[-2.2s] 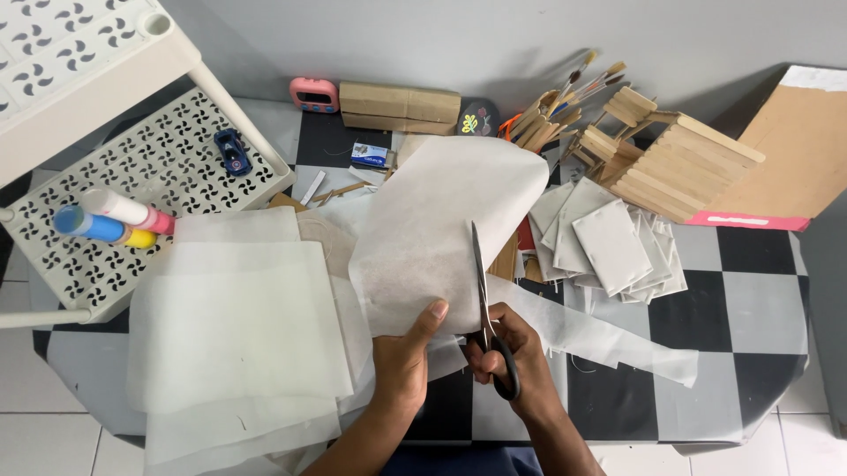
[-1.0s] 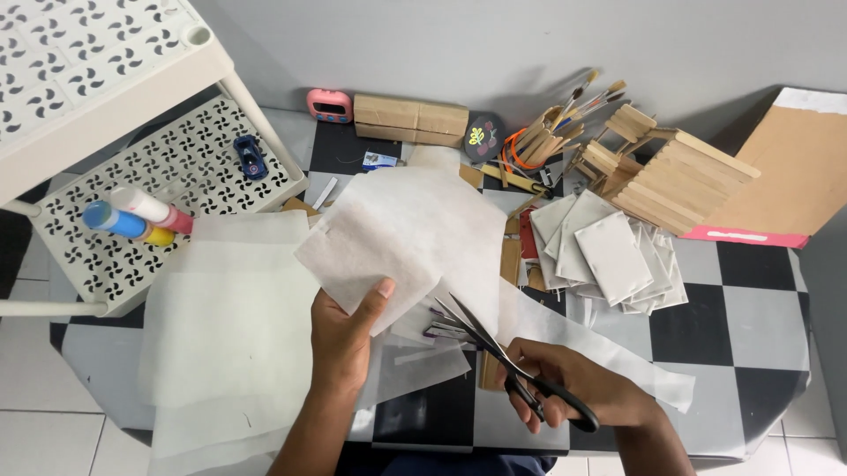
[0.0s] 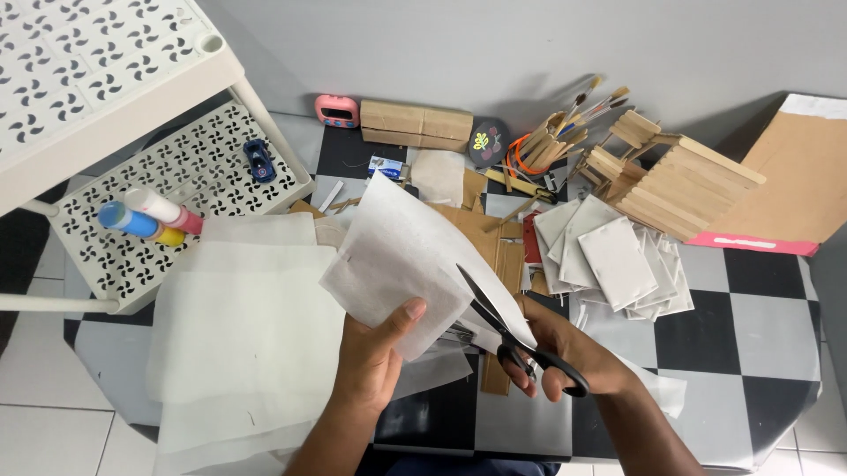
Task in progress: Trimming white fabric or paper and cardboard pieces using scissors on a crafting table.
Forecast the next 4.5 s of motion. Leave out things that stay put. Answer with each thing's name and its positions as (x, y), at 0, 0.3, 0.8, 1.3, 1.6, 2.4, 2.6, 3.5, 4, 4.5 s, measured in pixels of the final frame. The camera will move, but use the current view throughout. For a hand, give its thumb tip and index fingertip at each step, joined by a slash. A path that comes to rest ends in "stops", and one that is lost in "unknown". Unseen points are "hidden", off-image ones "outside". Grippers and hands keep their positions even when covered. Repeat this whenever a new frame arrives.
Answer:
black-handled scissors: (510, 337) (520, 347) (516, 337) (519, 335) (519, 333) (518, 329) (523, 329) (533, 328) (492, 317) (495, 316)
large white fabric piece: (457, 258) (465, 263) (468, 280) (468, 277) (466, 276) (462, 269) (465, 268) (464, 267) (447, 260) (450, 256)
left hand: (419, 303)/(397, 255) (424, 306)/(393, 259) (416, 308)/(395, 262) (417, 310)/(392, 263) (415, 308)/(389, 264) (416, 313)/(383, 270) (417, 314)/(386, 273) (427, 317)/(398, 275) (427, 320)/(409, 279) (431, 319)/(407, 272)
right hand: (556, 392)/(519, 351) (546, 406)/(542, 342) (555, 393)/(532, 327) (557, 389)/(546, 323) (548, 383)/(548, 318) (542, 388)/(550, 315) (542, 391)/(555, 318) (578, 388)/(560, 322) (536, 379)/(529, 309) (527, 373)/(527, 310)

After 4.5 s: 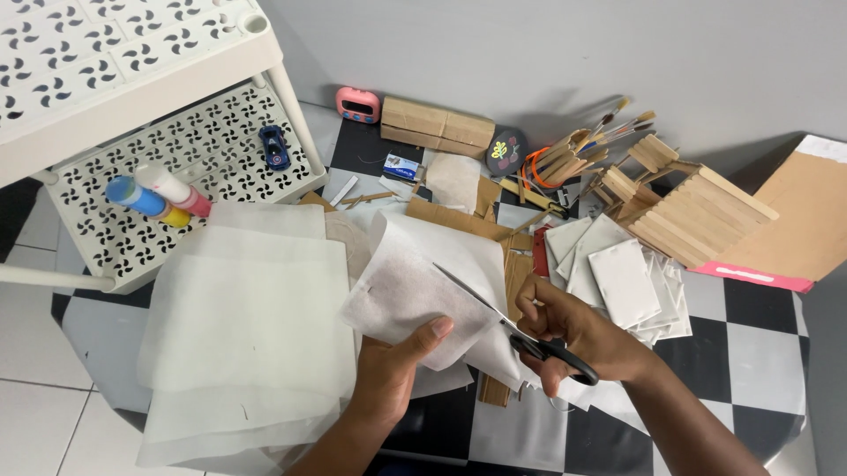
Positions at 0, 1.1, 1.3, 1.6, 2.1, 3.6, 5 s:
fabric-covered cardboard square: (417, 304) (422, 311) (420, 314) (428, 306) (459, 275) (459, 292) (450, 303)
large white fabric piece: (468, 262) (468, 261) (467, 258) (472, 246) (502, 227) stops
left hand: (446, 323)/(422, 274) (418, 307)/(409, 289) (418, 307)/(400, 275) (430, 291)/(426, 267) (471, 260)/(461, 243) (472, 278)/(463, 259) (464, 290)/(459, 277)
right hand: (543, 386)/(542, 322) (539, 386)/(535, 320) (533, 384)/(533, 321) (537, 383)/(536, 328) (521, 380)/(540, 347) (523, 383)/(531, 332) (508, 371)/(522, 323)

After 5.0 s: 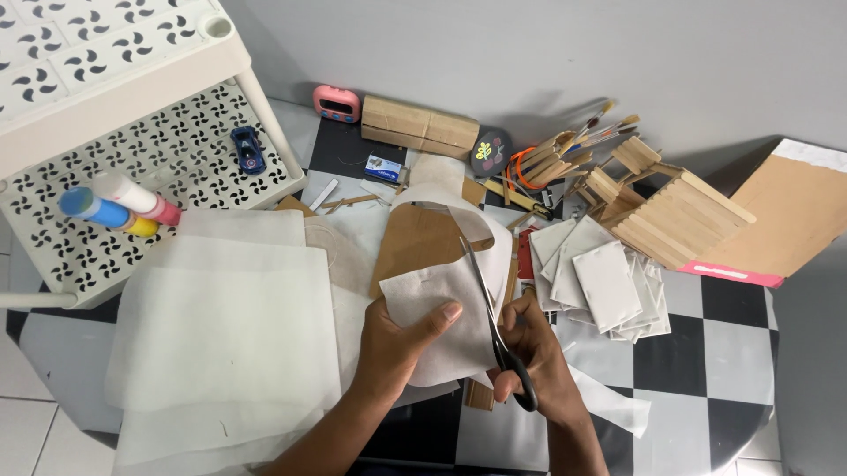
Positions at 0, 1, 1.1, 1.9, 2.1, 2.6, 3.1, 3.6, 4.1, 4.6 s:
black-handled scissors: (496, 333) (538, 284) (539, 284) (634, 353) (632, 349) (599, 311) (490, 269) (534, 290) stops
fabric-covered cardboard square: (441, 319) (365, 271) (361, 272) (364, 284) (367, 285) (369, 289) (367, 299) (373, 300) (415, 304) (458, 282)
large white fabric piece: (486, 234) (532, 221) (543, 212) (595, 267) (578, 275) (545, 275) stops
small purple stapler: hidden (443, 343) (443, 343) (443, 343) (443, 343) (443, 343) (443, 343) (440, 342) (499, 347) (520, 313)
left hand: (455, 306)/(449, 290) (359, 285)/(358, 258) (357, 289)/(355, 262) (363, 304)/(361, 271) (365, 303)/(367, 278) (358, 295)/(346, 261) (361, 295)/(352, 264) (367, 307)/(359, 272) (425, 323)/(403, 283) (454, 313)/(446, 278)
right hand: (500, 389)/(513, 335) (512, 306)/(593, 250) (511, 298)/(577, 249) (627, 351)/(655, 312) (620, 386)/(654, 320) (588, 380)/(599, 325) (488, 313)/(512, 303) (432, 349)/(449, 333) (470, 342)/(473, 342) (485, 304)/(510, 329)

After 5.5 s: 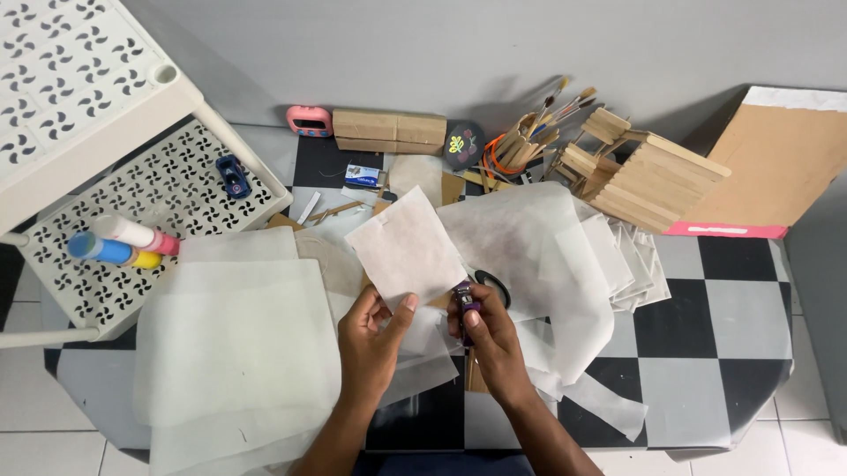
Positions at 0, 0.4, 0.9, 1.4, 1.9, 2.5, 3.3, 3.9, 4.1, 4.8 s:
fabric-covered cardboard square: (408, 249) (427, 261) (433, 266) (433, 269) (429, 269) (420, 270) (416, 273) stops
small purple stapler: (467, 305) (452, 319) (451, 321) (450, 323) (446, 320) (435, 309) (460, 320) (469, 318) (468, 316) (449, 328)
left hand: (413, 300)/(411, 296) (428, 308)/(418, 323) (430, 314)/(420, 328) (429, 315)/(422, 322) (426, 312)/(418, 320) (441, 313)/(428, 314) (420, 315)/(424, 305) (420, 318)/(425, 316) (420, 319)/(425, 314) (397, 306)/(397, 305)
right hand: (471, 312)/(457, 298) (451, 321)/(435, 307) (450, 327)/(439, 311) (448, 329)/(440, 313) (444, 324)/(439, 320) (433, 311)/(429, 316) (455, 324)/(445, 309) (465, 325)/(456, 312) (466, 321)/(458, 313) (447, 335)/(441, 315)

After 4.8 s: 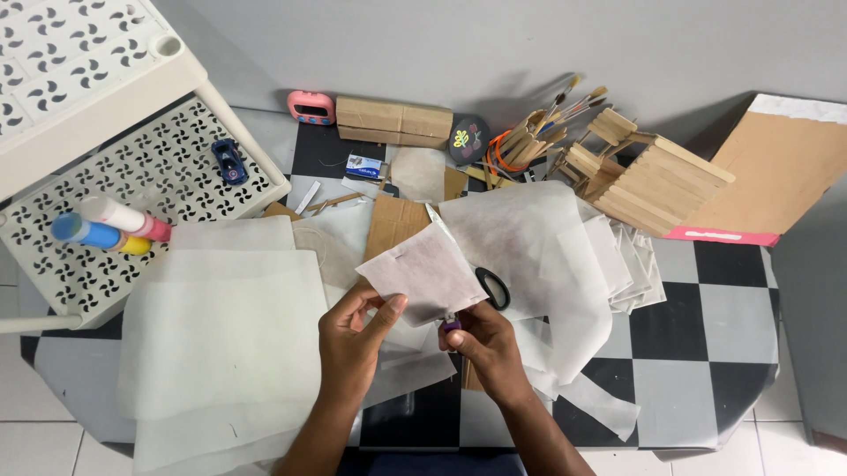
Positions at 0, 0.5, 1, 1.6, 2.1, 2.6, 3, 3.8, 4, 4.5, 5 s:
fabric-covered cardboard square: (422, 274) (430, 283) (430, 283) (438, 276) (423, 286) (423, 270) (424, 279) (406, 274) (405, 274) (403, 276) (407, 284)
small purple stapler: (450, 325) (426, 337) (428, 336) (435, 321) (439, 330) (474, 316) (472, 305) (440, 321) (449, 320) stops
left hand: (402, 301)/(401, 301) (410, 307)/(409, 306) (409, 308)/(408, 307) (453, 335)/(440, 313) (380, 308)/(376, 303) (406, 319)/(402, 310) (403, 322)/(402, 305) (412, 315)/(409, 295) (411, 318)/(409, 297) (411, 320)/(410, 302) (413, 323)/(413, 307)
right hand: (451, 333)/(444, 312) (425, 346)/(418, 319) (427, 345)/(423, 321) (437, 323)/(437, 324) (435, 334)/(445, 337) (479, 335)/(470, 303) (470, 323)/(464, 295) (441, 328)/(431, 314) (449, 327)/(440, 304) (455, 326)/(447, 306) (455, 322)/(450, 318)

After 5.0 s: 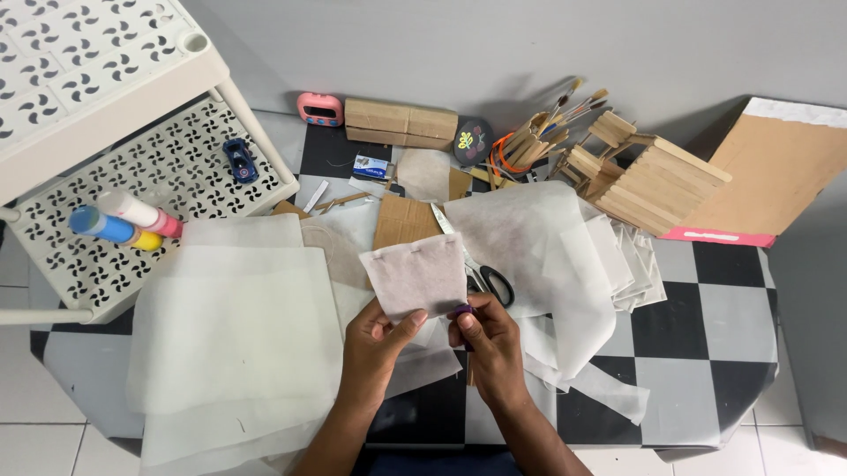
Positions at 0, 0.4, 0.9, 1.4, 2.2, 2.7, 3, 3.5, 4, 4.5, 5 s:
fabric-covered cardboard square: (416, 278) (412, 275) (426, 280) (425, 281) (427, 276) (424, 271) (404, 274) (432, 308) (428, 290) stops
small purple stapler: (462, 312) (461, 312) (429, 334) (429, 333) (432, 319) (428, 319) (442, 321) (477, 322) (475, 318) (440, 325) (441, 321)
left hand: (422, 315)/(421, 301) (398, 301)/(394, 305) (416, 309)/(411, 312) (415, 309)/(409, 316) (447, 327)/(440, 304) (417, 304)/(426, 297) (393, 304)/(397, 297) (406, 321)/(406, 311) (427, 328)/(418, 305) (421, 319)/(409, 294) (416, 319)/(413, 302)
right hand: (462, 315)/(457, 312) (462, 314)/(453, 312) (428, 343)/(422, 314) (428, 342)/(421, 315) (432, 319)/(428, 318) (427, 323)/(428, 326) (441, 324)/(433, 318) (450, 322)/(466, 309) (445, 320)/(457, 306) (439, 332)/(437, 315) (441, 327)/(435, 323)

